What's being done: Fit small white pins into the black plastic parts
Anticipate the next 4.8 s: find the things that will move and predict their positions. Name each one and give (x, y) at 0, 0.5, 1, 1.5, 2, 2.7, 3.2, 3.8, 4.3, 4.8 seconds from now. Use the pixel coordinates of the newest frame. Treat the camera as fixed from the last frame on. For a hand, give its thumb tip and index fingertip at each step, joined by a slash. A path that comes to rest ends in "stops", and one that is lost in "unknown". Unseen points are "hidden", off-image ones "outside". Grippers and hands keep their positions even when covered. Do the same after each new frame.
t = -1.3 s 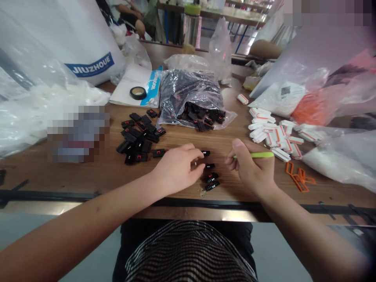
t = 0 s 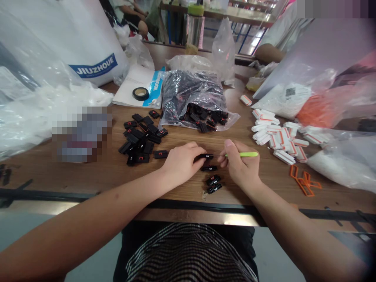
green-handled awl: (244, 154) (241, 153) (248, 153) (244, 153) (256, 153) (361, 188) (282, 181) (283, 175) (292, 183) (292, 183)
black plastic part: (214, 188) (214, 188) (214, 188) (214, 188) (214, 188) (214, 168) (167, 142) hidden hidden hidden
black plastic part: hidden hidden hidden hidden hidden hidden hidden (209, 122) (220, 175) (220, 176)
left hand: (203, 159)/(206, 156) (203, 159)/(206, 156) (204, 159)/(207, 156) (203, 159)/(206, 156) (203, 159)/(207, 156) (214, 171)/(215, 169) (164, 144)/(169, 141) (203, 129)/(206, 129) (220, 183)/(221, 179) (222, 179)/(222, 173)
right hand: (226, 140)/(221, 157) (224, 140)/(219, 157) (230, 138)/(224, 156) (227, 140)/(222, 156) (236, 136)/(229, 153) (325, 159)/(304, 171) (263, 186)/(266, 168) (271, 174)/(268, 167) (262, 177)/(258, 167) (227, 183)/(217, 177)

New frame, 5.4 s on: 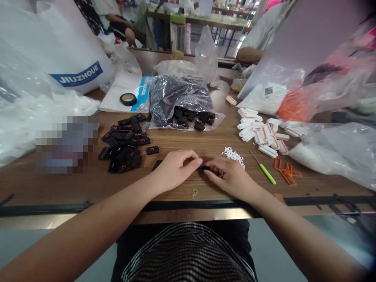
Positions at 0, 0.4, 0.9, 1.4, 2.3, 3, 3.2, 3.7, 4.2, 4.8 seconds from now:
small white pin: hidden hidden hidden hidden hidden (217, 164) (201, 166) stops
left hand: (202, 163)/(200, 167) (197, 171)/(201, 170) stops
right hand: (206, 172)/(202, 170) (237, 154)/(232, 154) (248, 157)/(243, 159) (244, 160)/(242, 161) (247, 160)/(246, 159) (221, 162)/(222, 165) (204, 166)/(205, 169) (205, 166)/(203, 171) (207, 170)/(202, 168) (227, 153)/(222, 152)

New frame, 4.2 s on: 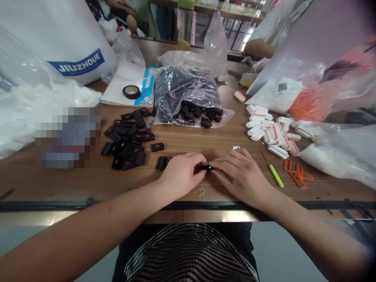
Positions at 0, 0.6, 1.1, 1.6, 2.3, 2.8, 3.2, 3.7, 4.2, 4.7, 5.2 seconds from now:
black plastic part: (205, 168) (206, 167) (207, 167) (207, 168) (204, 169) (203, 168) (208, 172) stops
black plastic part: hidden hidden hidden hidden hidden (206, 123) (206, 123) (206, 126) (206, 156) (205, 160) (205, 161)
small white pin: (210, 168) (209, 167) (209, 167) (209, 169) hidden hidden (209, 172) (209, 176) hidden hidden hidden
left hand: (203, 171)/(206, 168) (203, 171)/(205, 169) (203, 171)/(205, 169) (203, 172)/(205, 169) (204, 172)/(205, 171) (203, 171)/(205, 170) (203, 176)/(205, 173) (215, 184)/(207, 176) (202, 162)/(206, 149) (201, 163)/(200, 161) (201, 165)/(199, 162)
right hand: (215, 170)/(209, 167) (238, 153)/(231, 151) (240, 147)/(239, 150) (224, 161)/(223, 164) (211, 167)/(211, 170) (213, 170)/(210, 174) (215, 131)/(213, 132) (207, 130)/(208, 127) (213, 159)/(212, 157) (250, 157)/(250, 160) (257, 166)/(253, 167)

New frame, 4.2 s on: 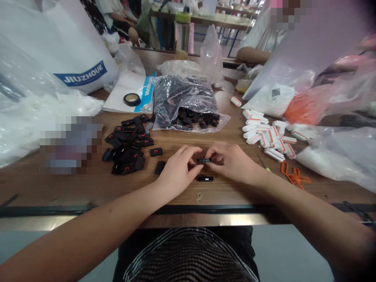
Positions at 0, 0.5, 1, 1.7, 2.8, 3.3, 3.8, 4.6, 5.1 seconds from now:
small white pin: hidden hidden hidden (258, 163) (212, 165) hidden hidden (205, 165) (205, 165)
left hand: (200, 166)/(203, 154) (199, 167)/(198, 165) stops
right hand: (210, 163)/(209, 161) (247, 160)/(246, 164) (254, 169)/(250, 170) (262, 163)/(258, 165) (215, 165)/(213, 168) (207, 164)/(206, 169) (206, 166)/(203, 169) (264, 167)/(262, 171) (262, 169)/(265, 173)

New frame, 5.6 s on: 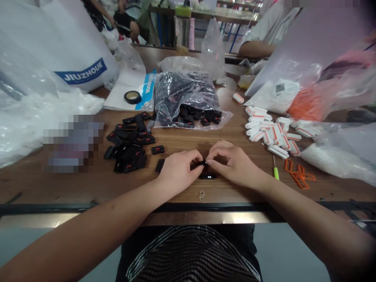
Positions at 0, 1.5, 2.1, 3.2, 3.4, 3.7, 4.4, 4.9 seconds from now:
black plastic part: hidden hidden (205, 119) (200, 133) (200, 139) (199, 142) (197, 154) (199, 159)
left hand: (201, 167)/(201, 165) (201, 167)/(201, 165) (202, 171)/(201, 169) (193, 149)/(196, 143) (196, 151)/(198, 139) (196, 153)/(200, 142) (196, 158)/(201, 153) (198, 163)/(203, 158)
right hand: (208, 161)/(209, 164) (209, 167)/(205, 167) (205, 121)/(207, 123) (202, 137)/(202, 138) (201, 144)/(203, 147) (198, 148)/(205, 153) (261, 166)/(259, 169) (260, 169)/(260, 173)

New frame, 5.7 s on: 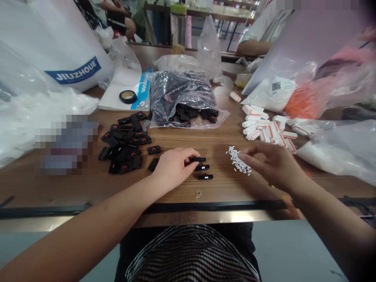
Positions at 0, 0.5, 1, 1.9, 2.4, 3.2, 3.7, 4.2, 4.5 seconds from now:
small white pin: (239, 155) (200, 158) (201, 158) (201, 160) (201, 159) (200, 160) (201, 161) hidden hidden
right hand: (239, 155)/(241, 159) (203, 158)/(204, 161) (202, 159)/(200, 162) (260, 165)/(260, 166) (259, 166)/(265, 173) (258, 168)/(257, 170) (219, 161)/(220, 163) (202, 160)/(203, 163) (202, 159)/(200, 162)

